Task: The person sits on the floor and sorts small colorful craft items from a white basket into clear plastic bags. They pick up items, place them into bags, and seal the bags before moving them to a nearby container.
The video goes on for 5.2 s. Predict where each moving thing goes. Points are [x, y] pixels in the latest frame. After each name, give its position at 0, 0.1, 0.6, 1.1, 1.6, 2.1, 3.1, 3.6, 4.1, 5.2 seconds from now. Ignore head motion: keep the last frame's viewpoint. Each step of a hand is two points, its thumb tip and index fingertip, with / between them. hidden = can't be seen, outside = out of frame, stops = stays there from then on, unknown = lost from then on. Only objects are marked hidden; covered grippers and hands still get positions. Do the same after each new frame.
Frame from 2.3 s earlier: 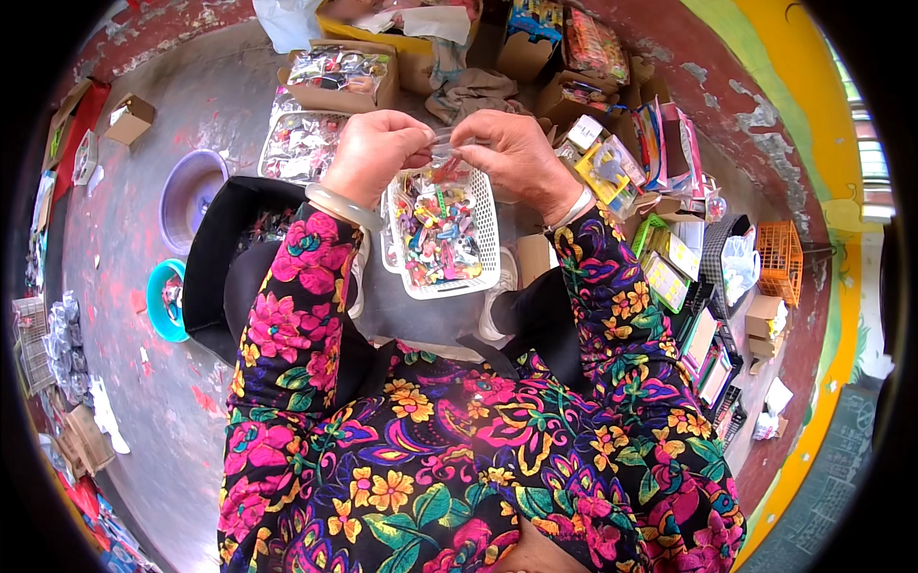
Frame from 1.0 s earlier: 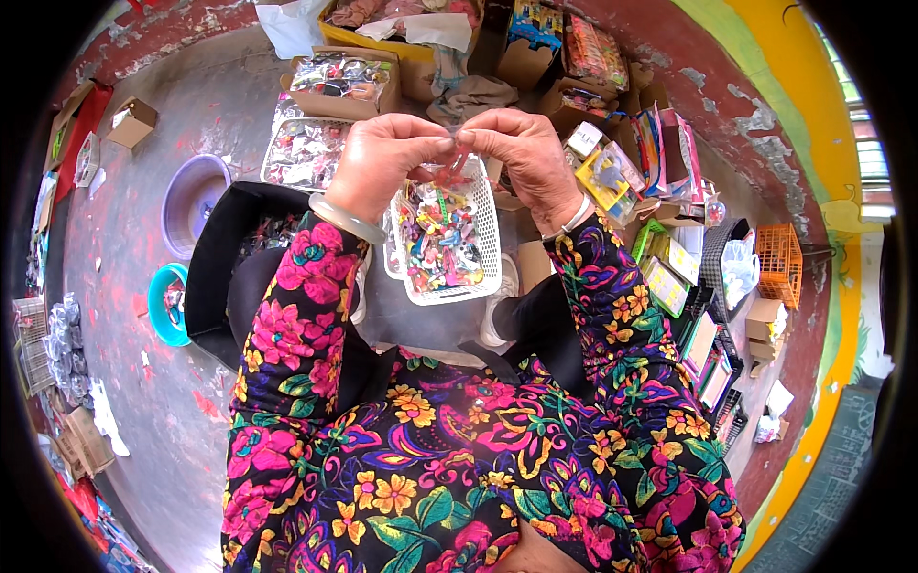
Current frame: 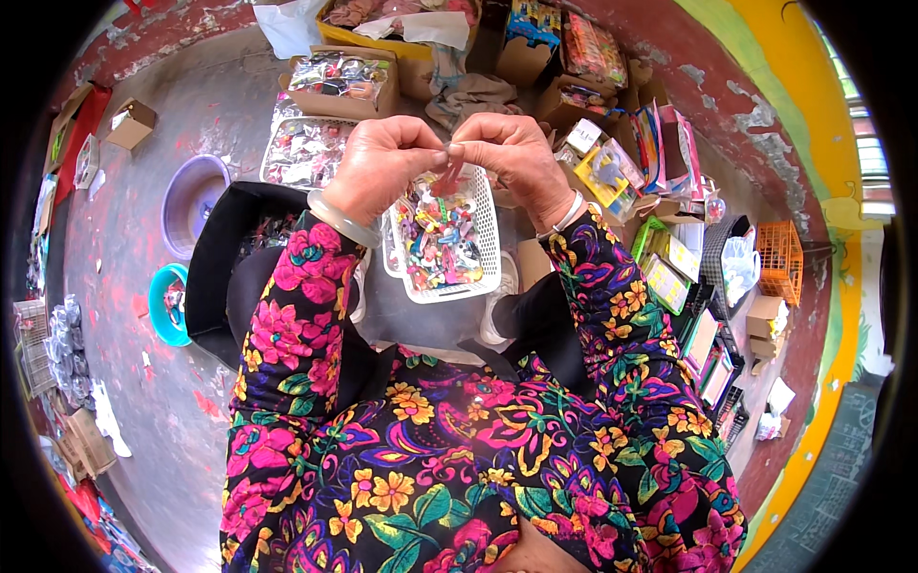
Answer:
clear zip bag with red item: [449, 172] [454, 167] [451, 145] [453, 142] [466, 140] [432, 100] [273, 291] hidden hidden hidden
left hand: [442, 153]/[444, 153] [442, 144]/[444, 146] [429, 127]/[435, 132] [428, 123]/[436, 129] [457, 125]/[464, 123] [406, 97]/[419, 101] [259, 287]/[260, 282] [226, 230]/[239, 233] [363, 91]/[374, 107] [378, 91]/[384, 104]
right hand: [459, 149]/[457, 153] [461, 142]/[458, 145] [476, 124]/[467, 126] [471, 120]/[466, 124] [490, 111]/[483, 114] [548, 97]/[522, 101] [483, 146]/[473, 155] [478, 141]/[465, 150] [612, 165]/[594, 164] [558, 252]/[569, 254]

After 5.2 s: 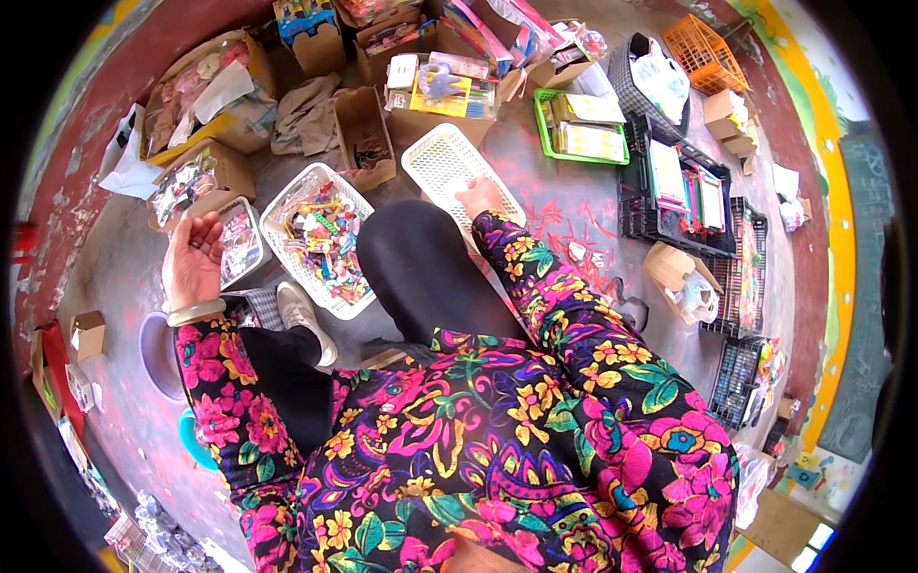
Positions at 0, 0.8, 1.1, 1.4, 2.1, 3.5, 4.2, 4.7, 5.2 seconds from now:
small clear zip bag: hidden [431, 139] [265, 142] [210, 183] [218, 180] [242, 172] [245, 181] [248, 181] [240, 177]
small clear zip bag: hidden [431, 139] [265, 142] [210, 183] [218, 180] [244, 169] [246, 176] [251, 175] [263, 149]
left hand: [184, 217]/[196, 221] [220, 201]/[236, 205] [242, 195]/[248, 184] [217, 197]/[223, 192] [225, 195]/[230, 186] [226, 201]/[237, 190] [235, 201]/[237, 186] [238, 203]/[240, 190] [231, 204]/[232, 194]
right hand: [459, 194]/[472, 187] [453, 144]/[445, 144] [296, 155]/[305, 156] [236, 202]/[235, 189] [251, 200]/[243, 189] [264, 206]/[261, 198] [261, 182]/[263, 182] [266, 191]/[265, 185] [281, 133]/[279, 132]

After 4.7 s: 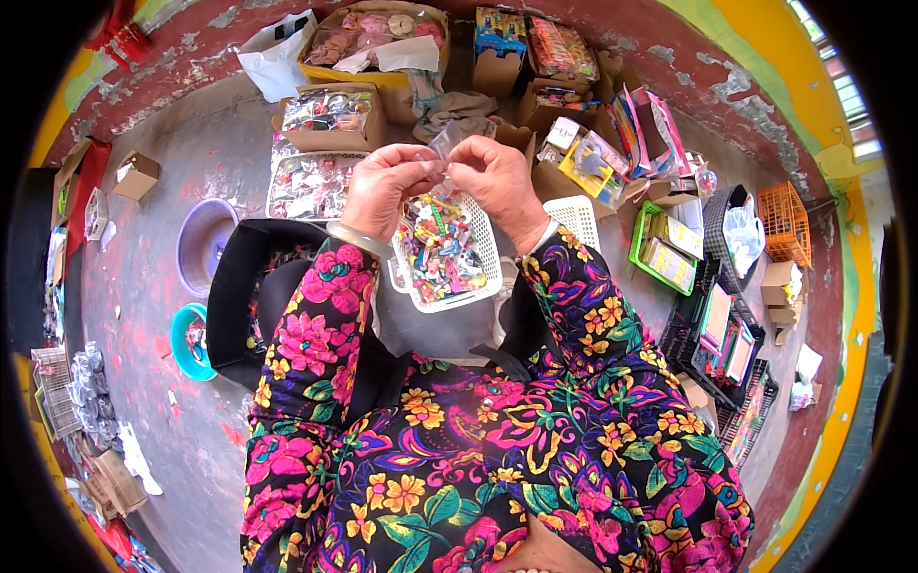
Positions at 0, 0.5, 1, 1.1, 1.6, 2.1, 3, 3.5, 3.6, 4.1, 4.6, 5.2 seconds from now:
small clear zip bag: [443, 150] [434, 142] [439, 146] [435, 156] [433, 161] [428, 163] [425, 153] [442, 179] [442, 179] [423, 160] [435, 156] [438, 157]
small clear zip bag: [449, 148] [469, 135] [552, 129] [574, 148] hidden hidden hidden hidden hidden hidden hidden hidden
left hand: [425, 162]/[430, 152] [412, 157]/[416, 150] [406, 158]/[410, 149] [406, 159]/[410, 151] [410, 166]/[412, 158] [408, 155]/[417, 159] [428, 156]/[416, 131] [433, 175]/[421, 178] [434, 175]/[422, 178] [415, 155]/[407, 144] [433, 164]/[437, 165] [430, 167]/[438, 171]
right hand: [452, 169]/[452, 163] [493, 133]/[490, 132] [579, 137]/[575, 131] [596, 159]/[593, 154] [588, 263]/[586, 259] [446, 172]/[455, 157] [454, 157]/[447, 156] [456, 177]/[452, 179] [455, 178]/[452, 182] [451, 158]/[444, 159] [447, 164]/[444, 163] [443, 175]/[442, 170]

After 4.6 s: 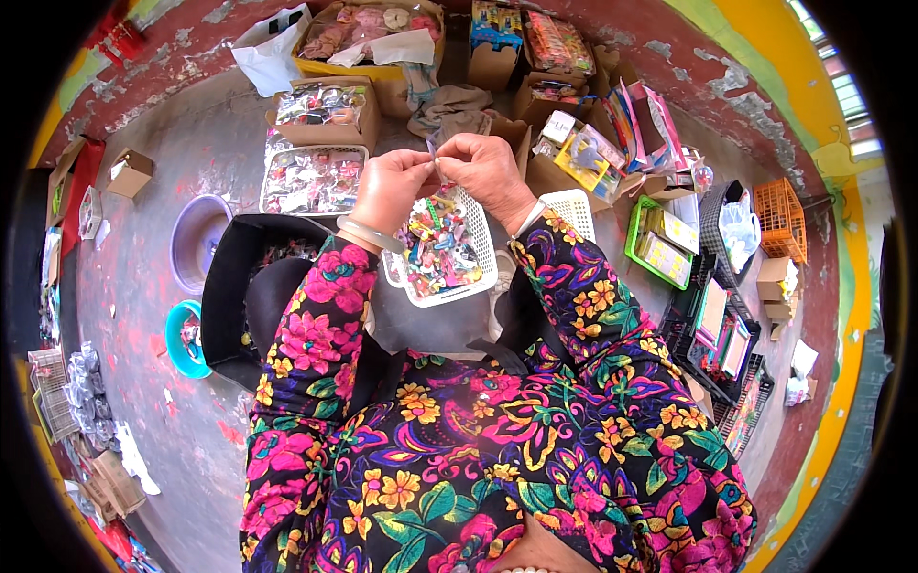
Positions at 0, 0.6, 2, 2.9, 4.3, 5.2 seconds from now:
small clear zip bag: [432, 152] [435, 153] [434, 151] [425, 168] [341, 119] [371, 128]
left hand: [429, 160]/[434, 161] [426, 163]/[434, 167] [432, 166]/[434, 170] [426, 186]/[420, 185] [319, 118]/[320, 109] [352, 124]/[353, 116]
right hand: [444, 161]/[441, 159] [440, 171]/[438, 166] [444, 159]/[451, 161] [431, 186]/[431, 186] [459, 182]/[452, 181] [470, 243]/[472, 243]

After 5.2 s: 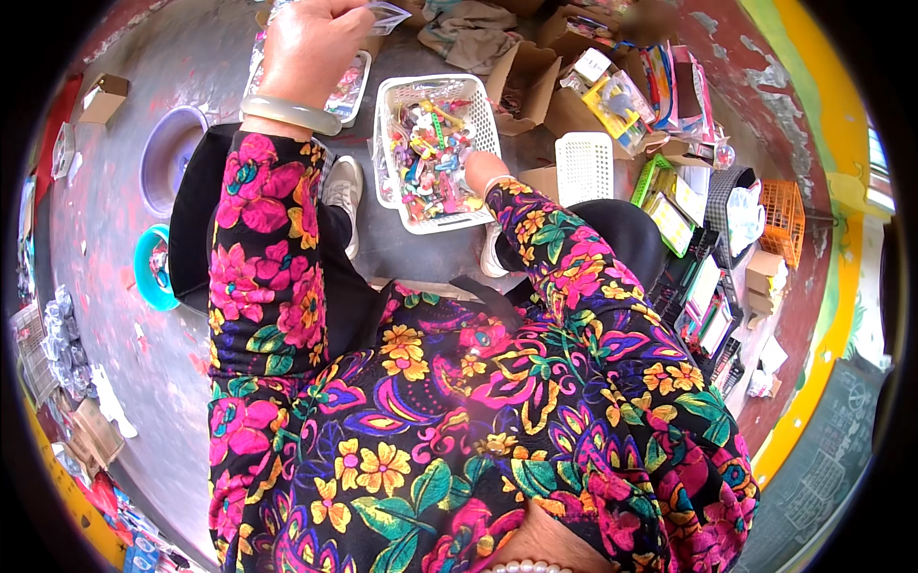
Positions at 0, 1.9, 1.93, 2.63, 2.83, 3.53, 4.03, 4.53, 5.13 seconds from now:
small clear zip bag: [384, 17] [406, 24] [410, 24] [413, 25] [412, 24] [411, 27] [418, 26] [422, 26] [422, 34]
left hand: [362, 10]/[363, 4] [383, 21]/[382, 9] [386, 20]/[386, 8] [387, 19]/[385, 7] [383, 13]/[387, 11] [389, 15]/[389, 13] [393, 16]/[392, 14] [395, 17]/[394, 12] [399, 26]/[394, 15]
right hand: [470, 168]/[472, 167] [447, 188]/[455, 185] [446, 185]/[452, 185] [449, 150]/[444, 150] [450, 163]/[449, 166] [445, 193]/[448, 191] [458, 161]/[460, 165] [468, 199]/[475, 196] [456, 161]/[466, 147]

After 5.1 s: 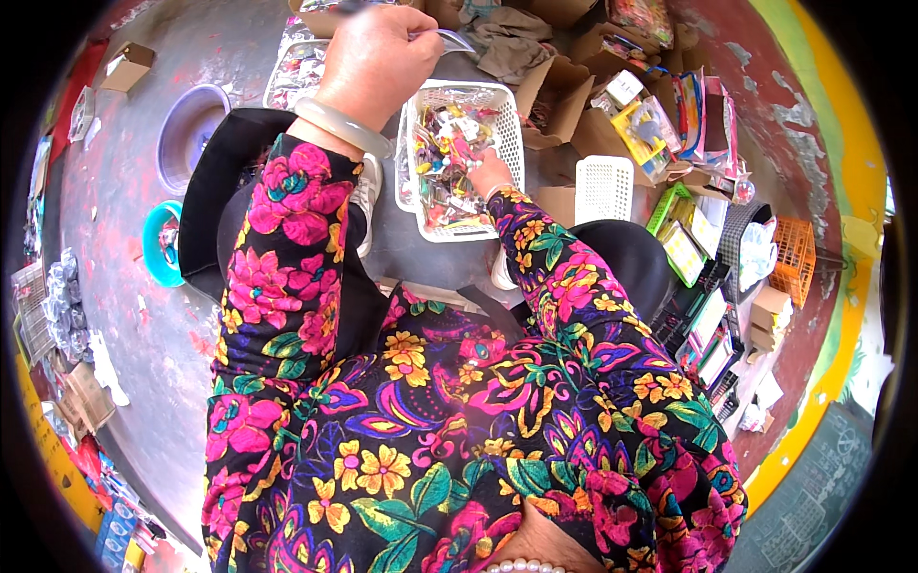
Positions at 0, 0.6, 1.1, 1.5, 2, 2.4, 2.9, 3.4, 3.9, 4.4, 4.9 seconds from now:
small clear zip bag: [455, 43] [448, 35] [458, 61] [467, 79] [473, 96] [477, 90] [473, 89] [474, 91] [472, 99] [485, 79] [484, 85]
small green hair clip: hidden [479, 121] [515, 47] [472, 58] [475, 79] [480, 65] [478, 66] [477, 71] [476, 86] [488, 79] [486, 85]
left hand: [434, 33]/[429, 21] [423, 25]/[424, 18] [434, 52]/[435, 52] [450, 64]/[451, 65] [457, 75]/[454, 74] [456, 69]/[459, 78] [460, 63]/[462, 75] [467, 60]/[472, 79] [472, 66]/[475, 83] [474, 46]/[484, 59] [485, 64]/[484, 60]
right hand: [472, 169]/[482, 157] [484, 106]/[482, 107] [540, 53]/[531, 45] [506, 64]/[501, 59] [500, 81]/[496, 78] [498, 78]/[500, 61] [502, 74]/[503, 62] [500, 84]/[498, 69] [491, 95]/[489, 79] [512, 71]/[501, 62] [509, 63]/[504, 49]

